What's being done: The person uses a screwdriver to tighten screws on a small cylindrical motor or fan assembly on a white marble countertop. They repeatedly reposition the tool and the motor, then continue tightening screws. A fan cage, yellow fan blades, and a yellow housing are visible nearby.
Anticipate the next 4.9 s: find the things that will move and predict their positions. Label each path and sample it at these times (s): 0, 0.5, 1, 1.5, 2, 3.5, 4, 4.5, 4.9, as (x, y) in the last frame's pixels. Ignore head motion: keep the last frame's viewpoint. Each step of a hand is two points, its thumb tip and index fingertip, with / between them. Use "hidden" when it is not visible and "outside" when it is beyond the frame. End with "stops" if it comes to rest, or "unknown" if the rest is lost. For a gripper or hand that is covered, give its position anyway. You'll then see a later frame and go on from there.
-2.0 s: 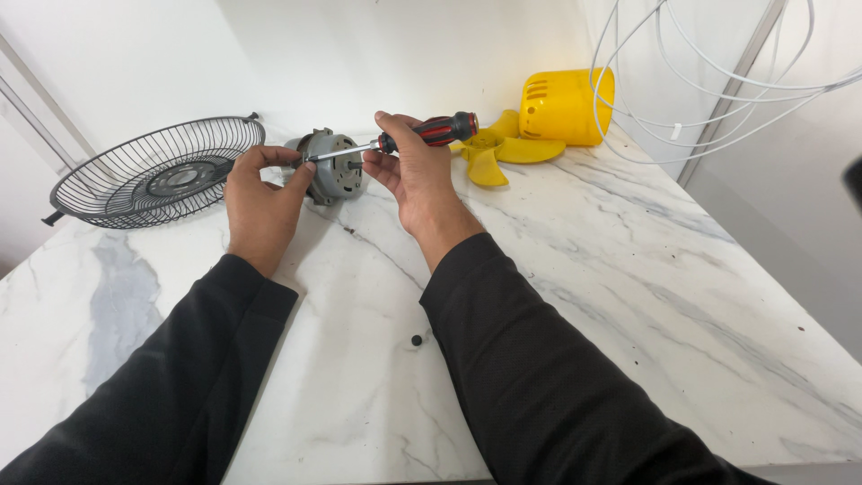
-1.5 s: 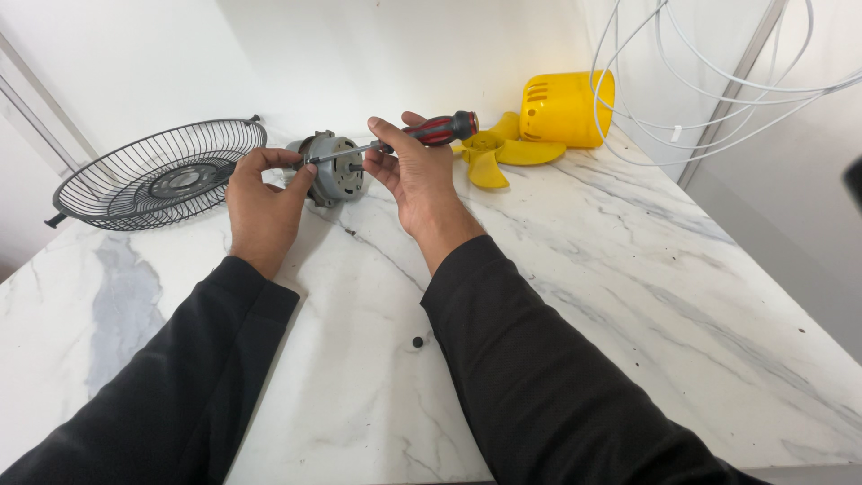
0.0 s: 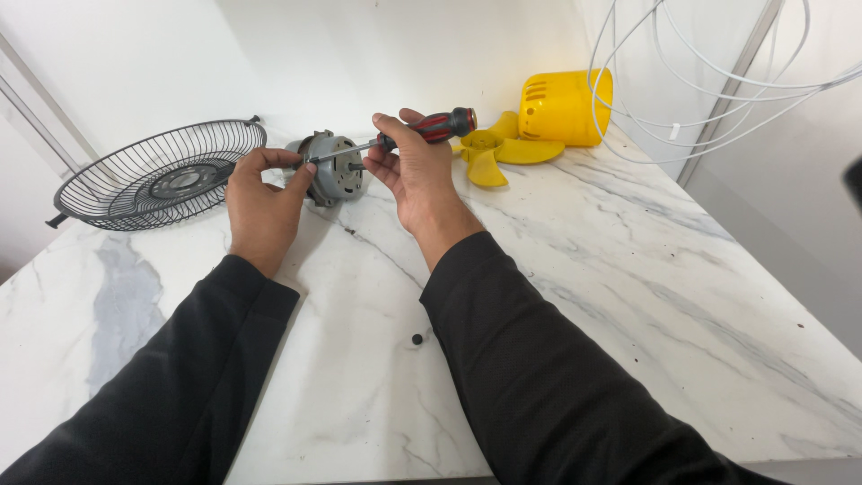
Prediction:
right hand: (377, 120)/(399, 115) (380, 124)/(420, 114) (390, 121)/(421, 116) (394, 118)/(412, 116) (390, 127)/(423, 115) (399, 107)/(423, 119) (403, 99)/(406, 103) (399, 108)/(436, 105) (391, 109)/(415, 116)

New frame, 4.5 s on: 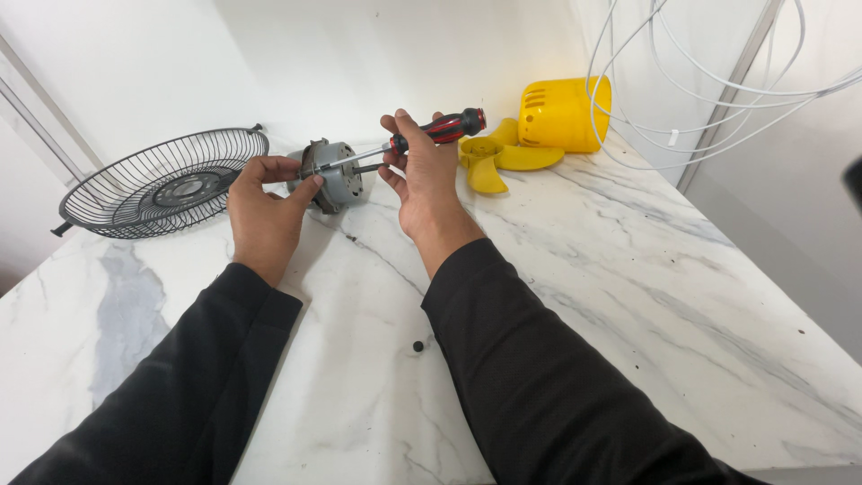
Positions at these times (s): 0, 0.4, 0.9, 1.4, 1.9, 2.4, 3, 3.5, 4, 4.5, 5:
right hand: (400, 116)/(436, 113) (392, 117)/(416, 123) (393, 122)/(425, 118) (390, 124)/(432, 115) (402, 110)/(406, 118) (390, 115)/(415, 133) (396, 113)/(423, 138) (408, 127)/(414, 132) (413, 121)/(421, 136) (422, 123)/(424, 141) (424, 121)/(424, 142)

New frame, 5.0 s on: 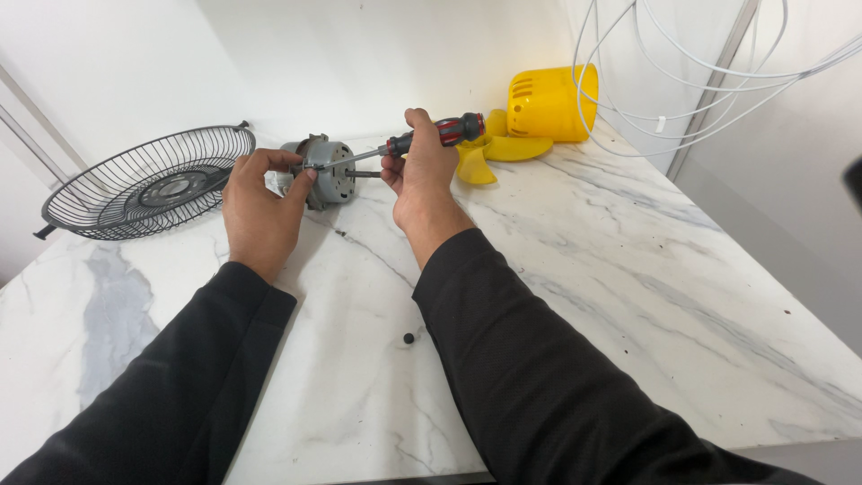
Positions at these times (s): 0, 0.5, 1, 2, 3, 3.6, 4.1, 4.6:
red and black screwdriver: (416, 140) (419, 137) (418, 133) (397, 141) (362, 156) (349, 155) (344, 162) (352, 162)
grey cylindrical fan motor: (319, 171) (322, 173) (321, 171) (317, 176) (312, 178) (302, 182) stops
left hand: (311, 173)/(297, 163) (302, 172)/(293, 164) (309, 169)/(291, 167) (283, 167)/(277, 157) (305, 171)/(273, 155) (264, 150)/(271, 179) (276, 157)/(274, 157) (267, 164)/(267, 156)
right hand: (410, 112)/(412, 134) (447, 94)/(416, 118) (431, 93)/(418, 117) (367, 139)/(378, 134) (333, 161)/(338, 151) (320, 162)/(321, 148) (318, 171)/(318, 155) (338, 181)/(326, 156)

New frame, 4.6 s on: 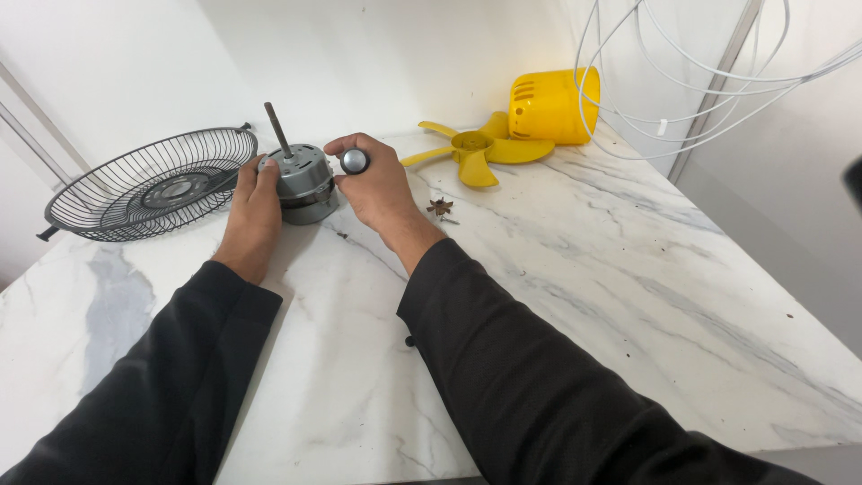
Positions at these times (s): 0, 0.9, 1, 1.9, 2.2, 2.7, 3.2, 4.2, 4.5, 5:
red and black screwdriver: (353, 163) (365, 121) (357, 118) (389, 122) (378, 113) (363, 113) (313, 103) (310, 96) (310, 92) (365, 94)
left hand: (268, 165)/(268, 158) (335, 206)/(260, 151) (336, 209)/(261, 149) (332, 211)/(271, 152) (335, 213)/(279, 151) (338, 216)/(284, 151) (340, 216)/(285, 148) (346, 216)/(282, 151) (344, 212)/(278, 146) (339, 210)/(270, 146)
right hand: (339, 182)/(327, 157) (345, 114)/(381, 71) (338, 114)/(382, 64) (349, 116)/(361, 117) (342, 115)/(369, 101) (319, 112)/(352, 100) (281, 105)/(314, 87) (285, 107)/(302, 134) (287, 112)/(324, 90) (343, 112)/(360, 113)

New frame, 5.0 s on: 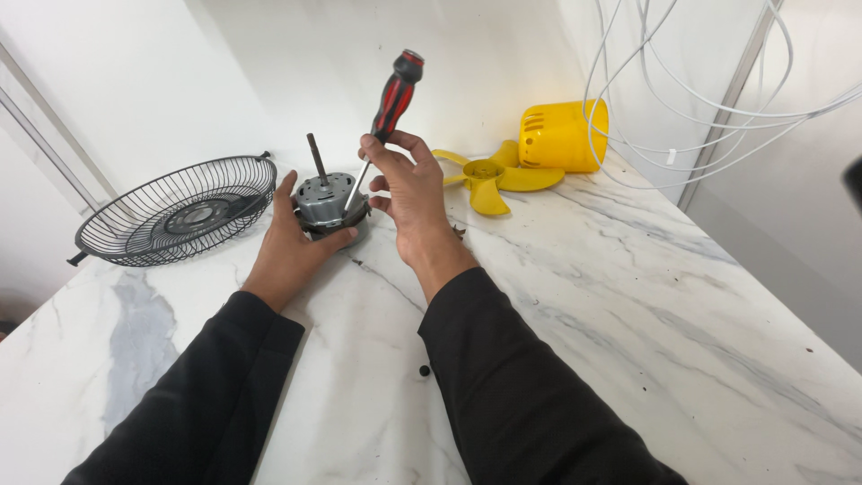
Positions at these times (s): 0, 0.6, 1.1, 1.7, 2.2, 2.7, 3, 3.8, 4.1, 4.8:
red and black screwdriver: (384, 124) (384, 143) (378, 157) (376, 167) (372, 160) (367, 110) (345, 94) (321, 93) stops
left hand: (356, 234)/(291, 172) (323, 228)/(295, 179) (281, 215)/(287, 209) (330, 204)/(295, 182) (310, 204)/(315, 192) (313, 203)/(314, 191) (306, 204)/(310, 193) (310, 210)/(303, 191) (316, 211)/(313, 194) (317, 200)/(321, 192)
right hand: (363, 142)/(378, 141) (372, 152)/(385, 155) (371, 162)/(378, 170) (372, 173)/(377, 183) (363, 166)/(371, 173) (358, 118)/(361, 122) (324, 101)/(337, 103) (300, 106)/(316, 105) (300, 106)/(313, 105) (302, 104)/(315, 97)

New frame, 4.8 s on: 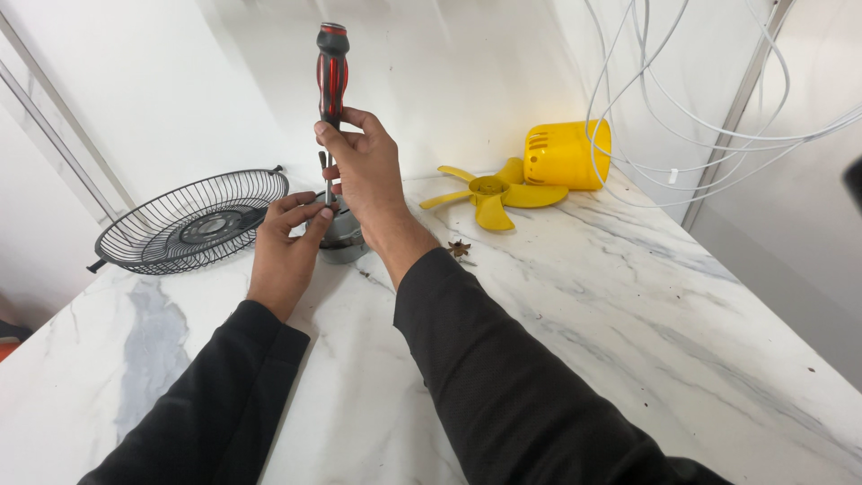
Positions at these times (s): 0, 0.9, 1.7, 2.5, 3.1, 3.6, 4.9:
red and black screwdriver: (330, 112) (319, 112) (318, 113) (317, 115) (345, 99) (391, 178) (381, 197)
right hand: (317, 126)/(329, 118) (316, 130)/(323, 119) (301, 128)/(324, 123) (301, 131)/(336, 124) (336, 113)/(345, 114) (390, 183)/(392, 194) (367, 199)/(397, 191)

